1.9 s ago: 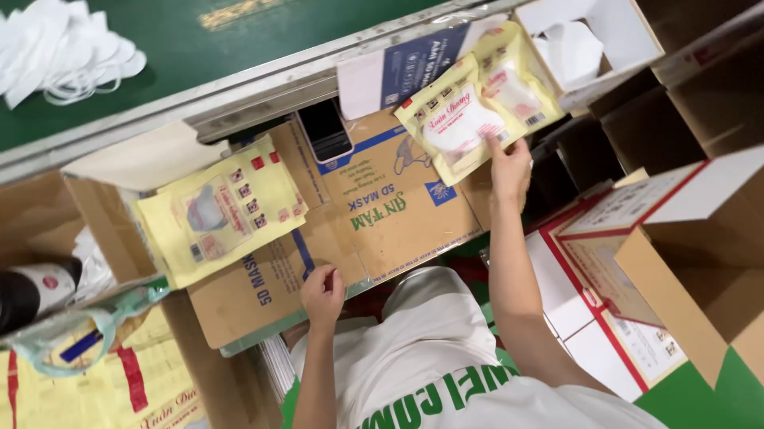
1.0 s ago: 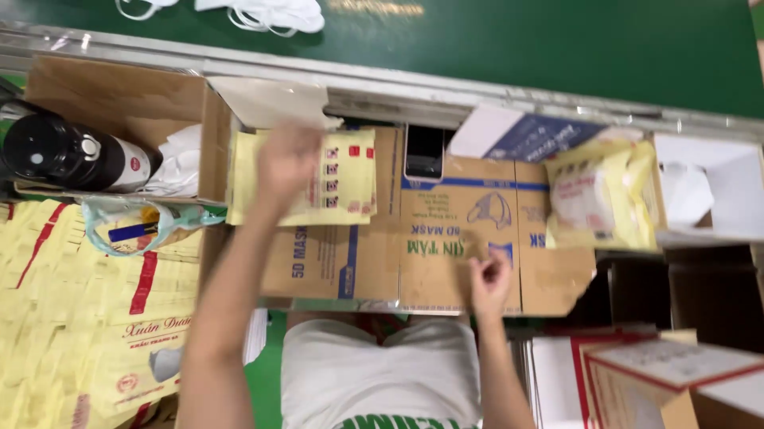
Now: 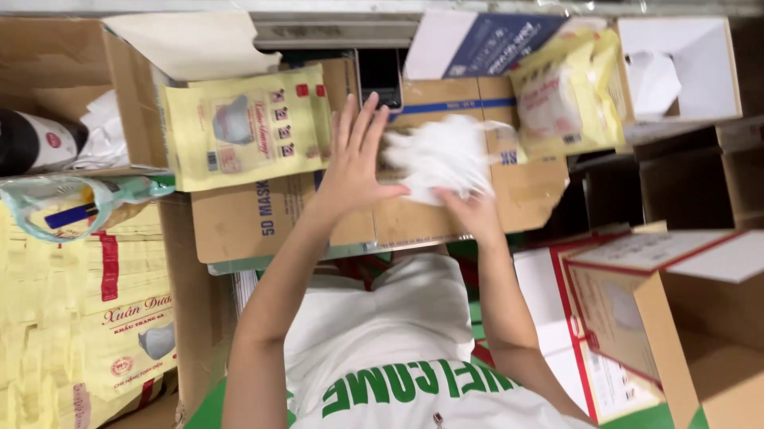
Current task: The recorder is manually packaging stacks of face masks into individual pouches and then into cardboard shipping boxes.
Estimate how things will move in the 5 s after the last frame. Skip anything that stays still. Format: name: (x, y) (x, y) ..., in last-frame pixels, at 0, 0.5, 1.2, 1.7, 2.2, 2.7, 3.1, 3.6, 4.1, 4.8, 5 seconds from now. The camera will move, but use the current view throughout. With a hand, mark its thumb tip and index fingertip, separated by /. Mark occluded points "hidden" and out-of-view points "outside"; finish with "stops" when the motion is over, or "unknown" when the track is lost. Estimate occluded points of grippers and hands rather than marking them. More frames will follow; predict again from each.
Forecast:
stack of white masks: (444, 157) (422, 145) (421, 169) (412, 185) (426, 183) (400, 155) (413, 167) (423, 156) (404, 171) (436, 199) (431, 199)
yellow mask pouch: (247, 127) (247, 127) (247, 127) (247, 127) (247, 127) (247, 127) (247, 127) (255, 124) (371, 124) (377, 208) (374, 220)
left hand: (406, 191)/(381, 107) (412, 196)/(392, 132) (411, 205)/(381, 118) (408, 220)/(369, 135) (427, 216)/(408, 154) (399, 182)/(384, 154) (298, 139)/(291, 124) (309, 129)/(290, 120) (374, 172)/(365, 156) (403, 210)/(389, 202) (400, 207)/(387, 196)
right hand: (453, 184)/(461, 158) (417, 183)/(464, 131) (432, 188)/(447, 155) (432, 212)/(438, 172) (424, 207)/(481, 153) (415, 198)/(451, 154) (422, 190)/(431, 170) (431, 171)/(440, 155) (419, 179)/(430, 158) (434, 208)/(448, 153) (444, 211)/(444, 174)

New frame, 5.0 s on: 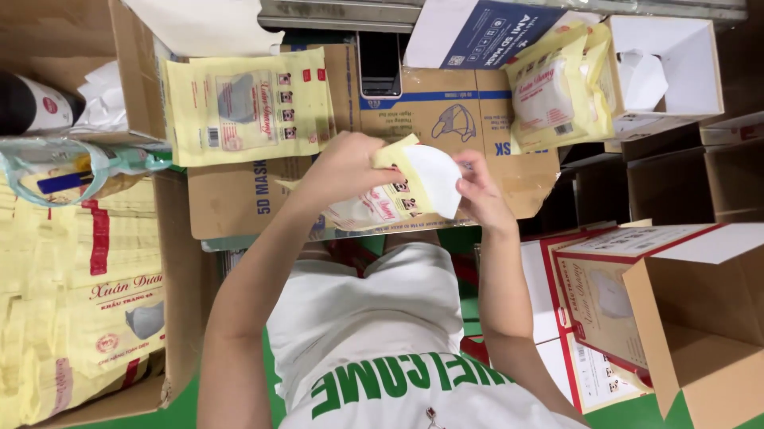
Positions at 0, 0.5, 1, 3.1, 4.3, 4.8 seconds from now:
yellow mask pouch: (376, 194) (387, 178) (385, 203) (541, 105) stops
left hand: (403, 181)/(391, 171) (393, 142)/(388, 153) (410, 175)/(406, 165) unknown
right hand: (445, 189)/(446, 153) (441, 183)/(443, 160) (420, 185)/(422, 180) (471, 133)/(475, 116) (420, 167)/(420, 151) (411, 171)/(410, 160)

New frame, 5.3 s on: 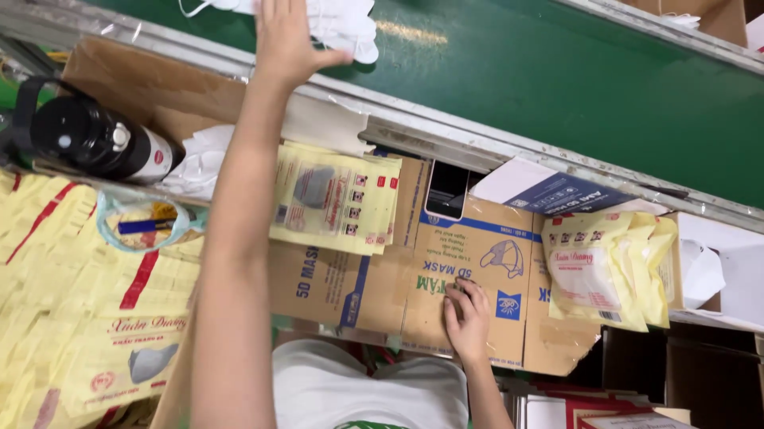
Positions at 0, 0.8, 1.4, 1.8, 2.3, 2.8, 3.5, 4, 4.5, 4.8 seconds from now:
stack of white masks: (408, 157) (471, 259) (433, 268) (420, 258) (431, 274) (456, 266) (446, 335) hidden hidden hidden
yellow mask pouch: (328, 198) (328, 198) (328, 198) (328, 198) (313, 214) (353, 221) (439, 348) (428, 371) (418, 357) (422, 354)
right hand: (447, 302)/(450, 293) (472, 301)/(480, 278) (425, 316)/(481, 276) (419, 312)/(463, 273) (439, 305)/(450, 293) (465, 305)/(476, 284) (481, 361)/(490, 340) (453, 373)/(450, 355) (467, 358)/(468, 342) (455, 358)/(459, 351)

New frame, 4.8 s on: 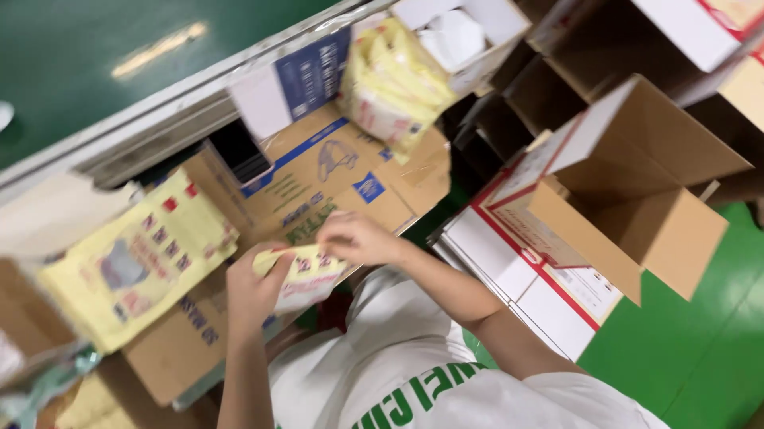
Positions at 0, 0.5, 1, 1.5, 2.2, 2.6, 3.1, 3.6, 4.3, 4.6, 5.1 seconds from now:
yellow mask pouch: (301, 276) (321, 116) (334, 121) stops
stack of white masks: hidden hidden outside (281, 158) (293, 227) (287, 239) (298, 215) (304, 217) (318, 242) (302, 271) hidden
yellow mask pouch: (137, 260) (137, 260) (137, 260) (137, 260) (137, 260) (137, 260) (137, 260) (111, 286) (262, 263) (253, 309) (275, 295)
left hand: (287, 255)/(282, 249) (203, 219)/(176, 203) outside (287, 215)/(257, 159) (315, 257)/(253, 218) (302, 260)/(253, 234) (243, 252)/(237, 245) (171, 254)/(162, 252) (274, 278)/(248, 260) (293, 288)/(279, 279) (263, 281)/(263, 276)
right hand: (328, 254)/(324, 247) (347, 126)/(332, 93) (283, 226)/(261, 211) (291, 206)/(289, 169) (302, 265)/(309, 193) (295, 274)/(290, 204) (314, 229)/(314, 206) (323, 225)/(319, 206) (316, 246)/(310, 227) (312, 284)/(283, 238) (331, 265)/(317, 257)

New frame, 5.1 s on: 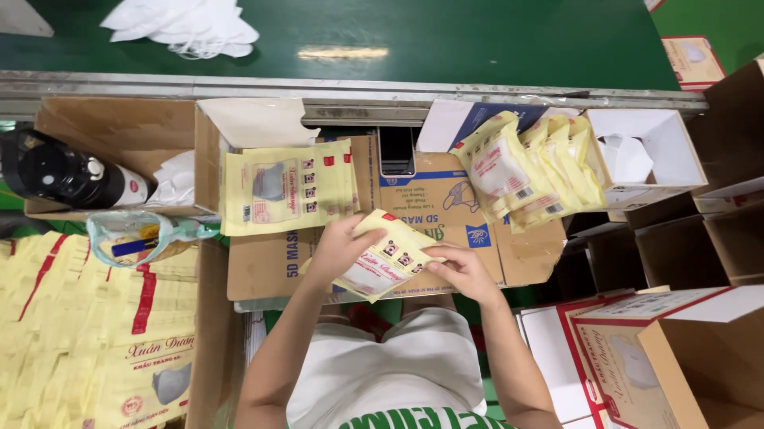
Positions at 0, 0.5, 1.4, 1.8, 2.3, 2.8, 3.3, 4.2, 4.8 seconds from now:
yellow mask pouch: (382, 256) (387, 267) (480, 150) stops
stack of white masks: (191, 24) (191, 24) (191, 24) outside outside (475, 146) (417, 205) (413, 206) (412, 216)
left hand: (388, 238)/(385, 236) (400, 242)/(399, 236) (287, 65)/(237, 20) (277, 31)/(272, 19) (279, 22)/outside (442, 220)/(441, 160) (415, 246)/(397, 191) (408, 237)/(390, 204) (325, 185)/(315, 177)
right hand: (432, 263)/(424, 250) (421, 255)/(422, 251) (454, 190)/(453, 163) (430, 209)/(428, 194) (430, 218)/(430, 204) (430, 211)/(447, 177) (424, 244)/(428, 219) (401, 247)/(433, 199) (428, 230)/(437, 216)

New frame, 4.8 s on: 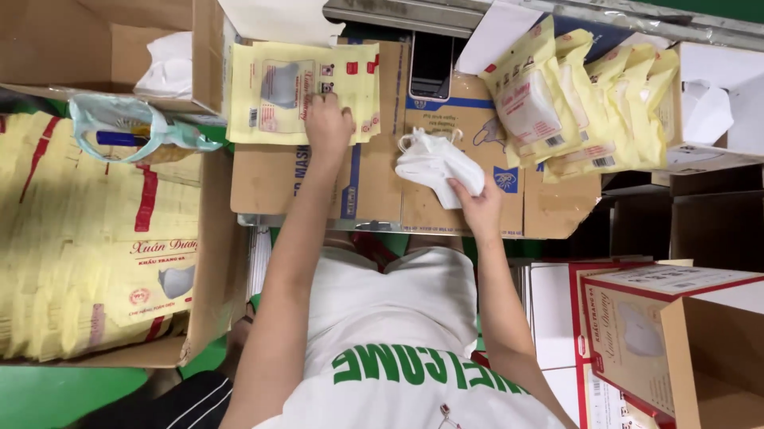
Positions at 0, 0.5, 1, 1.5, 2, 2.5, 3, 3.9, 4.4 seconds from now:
stack of white masks: (439, 167) (434, 157) (465, 194) hidden hidden hidden hidden hidden hidden
yellow mask pouch: (301, 93) (436, 106) (426, 184) (411, 203) (426, 191) (441, 202) (454, 157) (566, 97) (661, 153)
bunch of yellow mask pouches: (611, 107) (611, 107) (611, 107) (611, 107) (611, 107) (611, 107) (611, 107) outside (661, 328)
left hand: (345, 109)/(334, 97) (410, 153)/(409, 142) (434, 195)/(434, 169) (433, 188)/(420, 175) (425, 156)/(428, 156) (442, 178)/(443, 169) (435, 143)/(437, 135) (497, 109)/(518, 47) (554, 147)/(582, 82)
right hand: (453, 179)/(466, 164) (450, 168)/(466, 149) (466, 197)/(477, 174) (450, 207)/(443, 190) (461, 193)/(460, 186) (453, 190)/(453, 184) (591, 181)/(623, 173) outside (682, 333)/(712, 335)

